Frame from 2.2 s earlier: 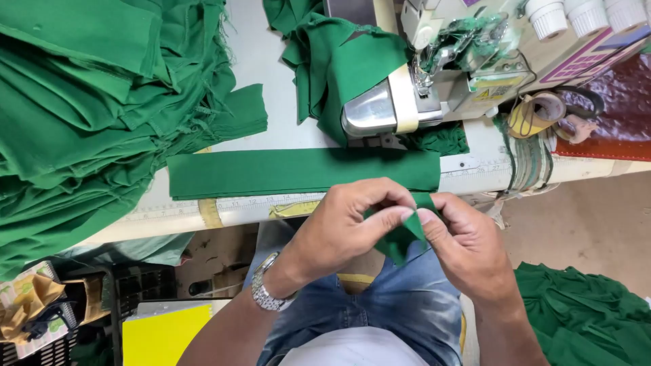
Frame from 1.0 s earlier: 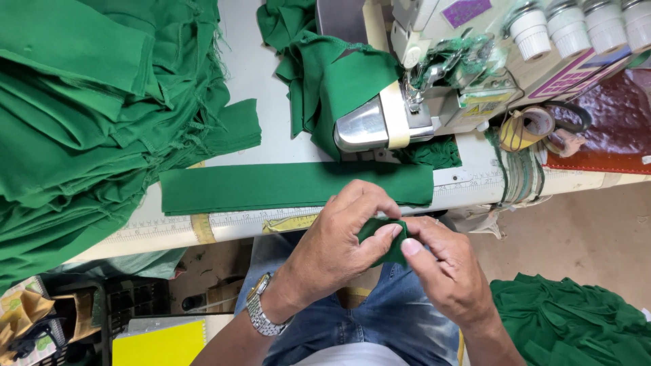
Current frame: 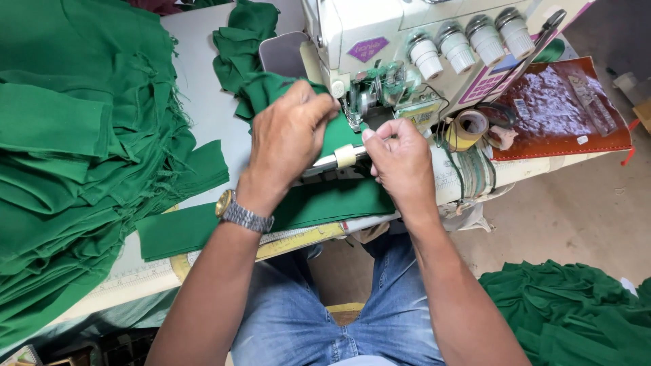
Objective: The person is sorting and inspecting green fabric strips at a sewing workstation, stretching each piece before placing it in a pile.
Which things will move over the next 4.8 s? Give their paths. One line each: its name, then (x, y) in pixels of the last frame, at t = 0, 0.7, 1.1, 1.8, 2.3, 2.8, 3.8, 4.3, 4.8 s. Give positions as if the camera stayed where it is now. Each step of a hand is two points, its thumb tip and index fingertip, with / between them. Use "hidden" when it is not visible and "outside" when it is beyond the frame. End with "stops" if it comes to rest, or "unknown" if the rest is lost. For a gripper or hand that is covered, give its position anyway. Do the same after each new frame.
green fabric strip: (336, 134) (297, 107) (297, 107) (297, 107) (297, 107) (297, 107) hidden hidden hidden
green fabric strip: (283, 211) (265, 207) (329, 192) (350, 249) (349, 249) (352, 246) (321, 97) (298, 104) (298, 104)
left hand: (333, 110)/(333, 116) (381, 194)/(379, 190) (315, 211)/(328, 172) (342, 231)/(351, 228) (354, 231)/(344, 239) (352, 229)/(343, 211) (316, 81)/(315, 85) (386, 197)/(385, 189) (375, 187)/(374, 189)
right hand: (366, 133)/(374, 138) (435, 176)/(434, 173) (379, 175)/(387, 194) (364, 221)/(352, 223) (368, 232)/(357, 223) (370, 228)/(357, 224) (382, 130)/(388, 130) (430, 176)/(430, 174) (411, 175)/(408, 174)

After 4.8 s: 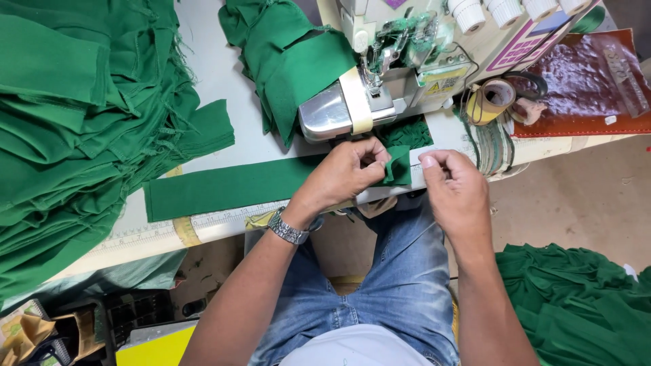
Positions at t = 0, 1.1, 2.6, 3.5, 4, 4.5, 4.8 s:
green fabric strip: (277, 182) (364, 230) (348, 91) (317, 70) stops
green fabric strip: hidden (284, 183) (284, 183) (277, 182) (326, 155) (347, 228) (362, 230)
left hand: (386, 167)/(384, 169) (363, 213)/(360, 208) (355, 67)/(348, 71) (389, 171)/(384, 172) (182, 206)/(190, 160) (338, 212)/(343, 210) (359, 205)/(356, 213)
right hand: (425, 157)/(421, 155) (371, 205)/(357, 206) (390, 102)/(398, 111) (440, 164)/(431, 164) (429, 135)/(436, 166) (370, 198)/(370, 204) (373, 210)/(363, 206)

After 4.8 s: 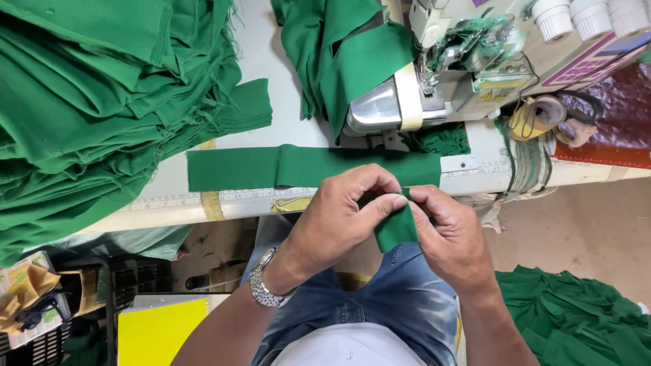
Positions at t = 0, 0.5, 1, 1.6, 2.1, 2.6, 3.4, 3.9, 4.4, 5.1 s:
green fabric strip: (395, 224) (385, 230) (420, 121) (391, 65) (375, 58) stops
green fabric strip: (310, 166) (310, 166) (310, 166) (310, 166) (311, 166) (304, 162) (328, 161) (314, 210) (399, 234) (425, 169)
left hand: (401, 198)/(395, 205) (404, 209)/(387, 199) (425, 103)/(426, 108) (387, 47)/(386, 47) (423, 174)/(420, 169) (412, 158)/(412, 163) (285, 172)/(281, 124) (204, 206)/(208, 184) (407, 212)/(398, 221) (433, 136)/(442, 133)
right hand: (408, 205)/(396, 200) (409, 218)/(388, 213) (447, 120)/(448, 111) (439, 101)/(444, 104) (479, 164)/(475, 161) (454, 160)/(449, 155) (389, 142)/(383, 139) (431, 196)/(437, 210) (415, 217)/(405, 216) (452, 137)/(442, 138)

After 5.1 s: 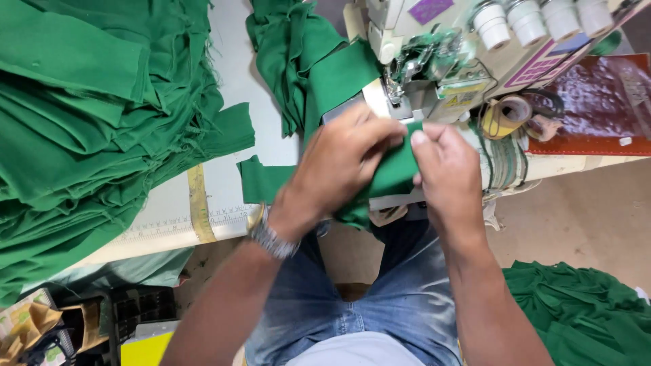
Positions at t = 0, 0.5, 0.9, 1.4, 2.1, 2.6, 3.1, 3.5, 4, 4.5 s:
green fabric strip: (392, 171) (378, 122) (334, 87) (334, 87) (334, 87) (334, 87) (334, 87) (334, 87) (334, 87) hidden
green fabric strip: (273, 181) (273, 181) (273, 181) (373, 198) (379, 232) (376, 238) (373, 254) (363, 235) (370, 219) (383, 117)
left hand: (393, 140)/(402, 136) (370, 93)/(374, 104) (378, 170)/(384, 170) (255, 204)/(272, 169) (357, 230)/(361, 234) (377, 229)/(383, 234) (380, 236)/(387, 236) (372, 224)/(366, 224) (366, 196)/(366, 185) (368, 101)/(388, 94)
right hand: (415, 139)/(409, 141) (403, 118)/(410, 117) (434, 163)/(444, 170) (491, 208)/(482, 203) (391, 214)/(388, 210) (388, 223)/(376, 217) (395, 213)/(384, 209) (381, 225)/(368, 221) (400, 198)/(392, 197) (409, 118)/(415, 114)

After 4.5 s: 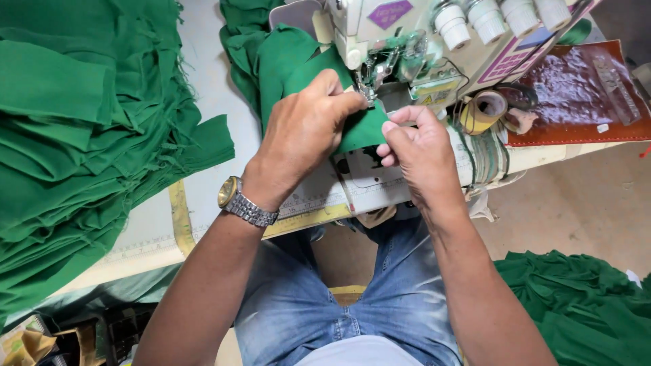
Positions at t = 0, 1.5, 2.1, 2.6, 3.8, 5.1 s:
green fabric strip: (358, 127) (306, 98) (306, 98) (306, 98) (306, 98) hidden
green fabric strip: hidden hidden (449, 150) (396, 162) (358, 169) (335, 88)
left hand: (342, 111)/(362, 102) (388, 198)/(395, 193) (401, 192)/(409, 186) (387, 168)/(397, 157) (342, 159)/(355, 150) (316, 63)/(318, 69)
right hand: (386, 125)/(392, 121) (419, 155)/(423, 157) (504, 136)/(497, 141) (406, 165)/(400, 158) (382, 165)/(366, 156) (379, 115)/(385, 121)

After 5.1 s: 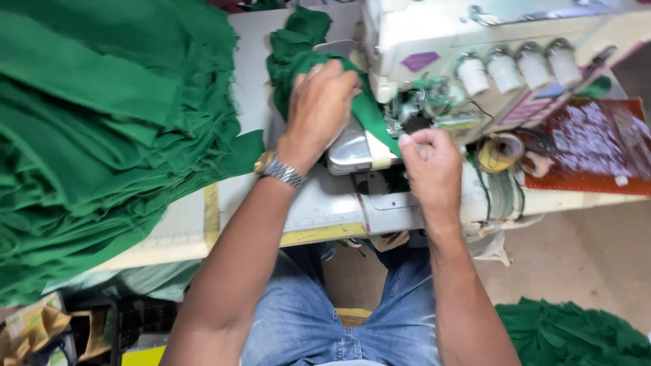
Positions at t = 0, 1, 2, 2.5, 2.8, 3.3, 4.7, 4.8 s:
green fabric strip: (368, 112) (361, 72) stops
bundle of green fabric strips: (243, 153) (243, 153) (254, 230) (324, 188) (338, 185) (322, 189) stops
green fabric strip: hidden hidden hidden hidden hidden hidden (373, 234) (388, 238)
left hand: (354, 89)/(355, 94) (275, 157)/(275, 131) (283, 255)/(293, 238) (211, 207)/(240, 171) (211, 200)/(236, 169) (431, 194)/(436, 188) (338, 242)/(361, 229) (374, 236)/(385, 231)
right hand: (406, 139)/(411, 145) (389, 188)/(402, 186) (289, 227)/(276, 217) (428, 204)/(421, 176) (463, 195)/(457, 166) (460, 207)/(462, 193) (411, 224)/(409, 238) (406, 226)/(402, 236)

